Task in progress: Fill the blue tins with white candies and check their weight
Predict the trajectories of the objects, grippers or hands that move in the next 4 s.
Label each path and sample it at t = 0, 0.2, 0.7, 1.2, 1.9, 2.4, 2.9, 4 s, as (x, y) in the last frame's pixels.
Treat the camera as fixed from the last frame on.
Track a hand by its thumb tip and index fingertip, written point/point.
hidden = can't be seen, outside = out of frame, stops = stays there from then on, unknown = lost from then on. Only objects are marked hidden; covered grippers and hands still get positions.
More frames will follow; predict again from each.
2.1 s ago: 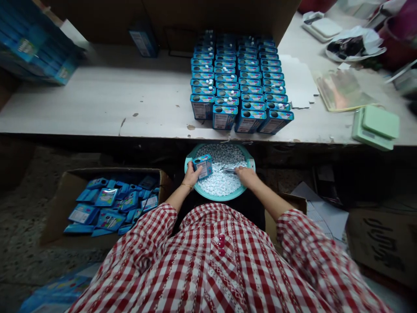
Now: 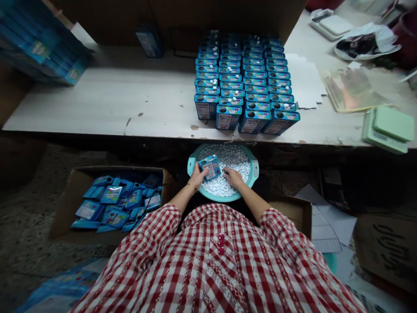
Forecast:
blue candy tin: (210, 168) (199, 164) (211, 167) (206, 164) (202, 162) (209, 166) (202, 167) (206, 113)
narrow metal scoop: hidden (222, 166) (222, 166) (233, 165) (223, 167) (216, 167) (236, 174) (238, 170)
left hand: (207, 166)/(203, 162) (200, 169)/(194, 160) (210, 172)/(210, 162) (205, 171)/(203, 161) (200, 168)/(197, 159) (207, 171)/(208, 162) (197, 173)/(201, 164) (200, 126)/(190, 109)
right hand: (224, 173)/(222, 170) (232, 173)/(230, 168) (233, 170)/(231, 166) (244, 171)/(242, 167) (234, 173)/(230, 167) (229, 169)/(228, 171) (247, 177)/(245, 173) (244, 179)/(240, 173)

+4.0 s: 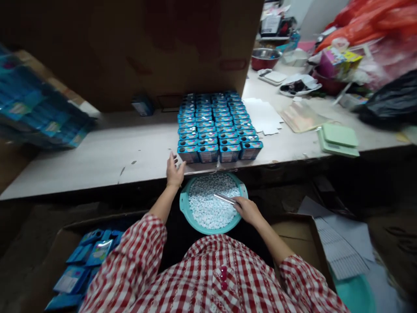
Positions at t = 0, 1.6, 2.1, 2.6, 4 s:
narrow metal scoop: (225, 199) (307, 145) stops
teal basin of white candies: (213, 202) (210, 210) (150, 221) (123, 178) (123, 158)
pink plastic stool: hidden hidden (206, 216) (206, 216) (222, 199)
left hand: (186, 165)/(176, 153) (184, 224)/(179, 218) (99, 262)/(101, 248) (63, 212)/(71, 200) (184, 220)/(183, 216)
right hand: (235, 206)/(230, 201) (235, 199)/(236, 197) (186, 189)/(189, 180) (161, 154)/(165, 154) (237, 204)/(241, 202)

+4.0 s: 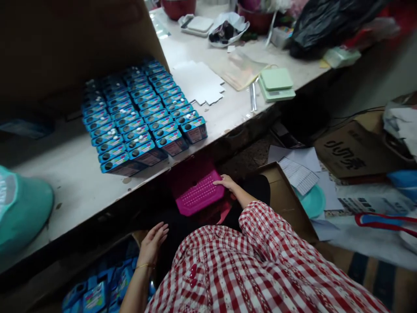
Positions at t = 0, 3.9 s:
pink plastic stool: (197, 187) (386, 120)
left hand: (164, 228)/(163, 223) (194, 211)/(191, 203)
right hand: (213, 184)/(217, 179) (382, 172)/(384, 163)

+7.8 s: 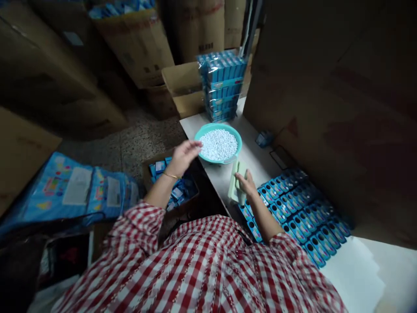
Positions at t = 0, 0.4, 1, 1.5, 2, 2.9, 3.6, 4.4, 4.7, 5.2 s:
blue candy tin: (243, 210) (243, 210) (243, 210) (243, 210) (243, 210) (240, 210) (237, 178) (233, 207) (238, 208) (239, 211)
handful of white candies: hidden hidden hidden hidden hidden (204, 140) (206, 156) (204, 144) (203, 145) (202, 148)
left hand: (199, 147)/(195, 142) (201, 153)/(199, 150) (206, 146)/(207, 143) (210, 152)/(211, 149) (211, 153)/(212, 149) (207, 134)/(206, 137) (209, 152)/(210, 152) (206, 140)/(208, 140) (206, 142)/(208, 141) (206, 144)/(206, 144)
right hand: (237, 173)/(248, 169) (234, 174)/(249, 179) (230, 192)/(233, 191) (227, 200)/(230, 194) (227, 197)/(228, 193) (238, 213)/(237, 212) (237, 181)/(236, 180) (231, 210)/(232, 210) (233, 209)/(233, 206) (221, 200)/(223, 196)

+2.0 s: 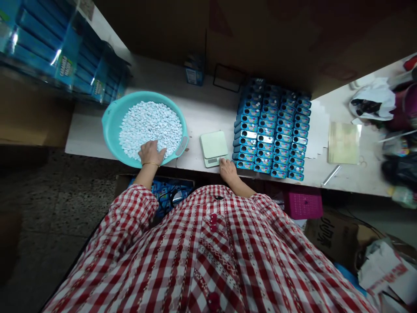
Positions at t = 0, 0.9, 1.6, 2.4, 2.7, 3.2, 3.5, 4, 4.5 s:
blue candy tin: (244, 165) (241, 165) (216, 146) (235, 170) (239, 166) stops
handful of white candies: hidden (139, 146) (167, 162) (145, 149) (147, 152) (149, 159) (150, 156) (146, 157) (145, 158)
left hand: (165, 148)/(159, 141) (131, 135)/(137, 140) (163, 154)/(166, 154) (140, 143)/(143, 141) (143, 145)/(145, 143) (148, 149)/(149, 150) (148, 148)/(149, 148) (144, 148)/(145, 149) (142, 150)/(143, 150)
right hand: (222, 166)/(219, 161) (242, 170)/(239, 168) (220, 150)/(218, 148) (238, 176)/(236, 173) (237, 172)/(234, 168) (221, 174)/(218, 168) stops

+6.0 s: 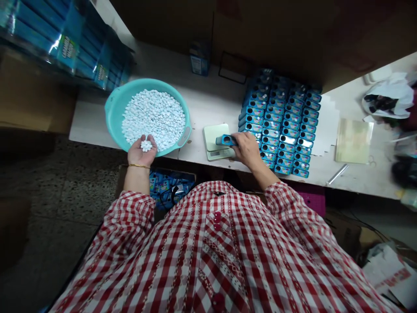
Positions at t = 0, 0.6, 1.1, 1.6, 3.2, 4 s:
blue candy tin: (226, 140) (217, 135) stops
handful of white candies: (146, 145) (150, 150) (166, 147) (194, 159) (190, 160) hidden
left hand: (140, 139)/(142, 137) (143, 143)/(147, 141) (161, 139)/(164, 137) (194, 151)/(199, 148) (192, 153)/(194, 151) (182, 149)/(184, 151)
right hand: (232, 146)/(231, 136) (228, 139)/(228, 127) (257, 139)/(253, 136) (201, 163)/(196, 155) (232, 147)/(228, 147) (222, 169)/(218, 168)

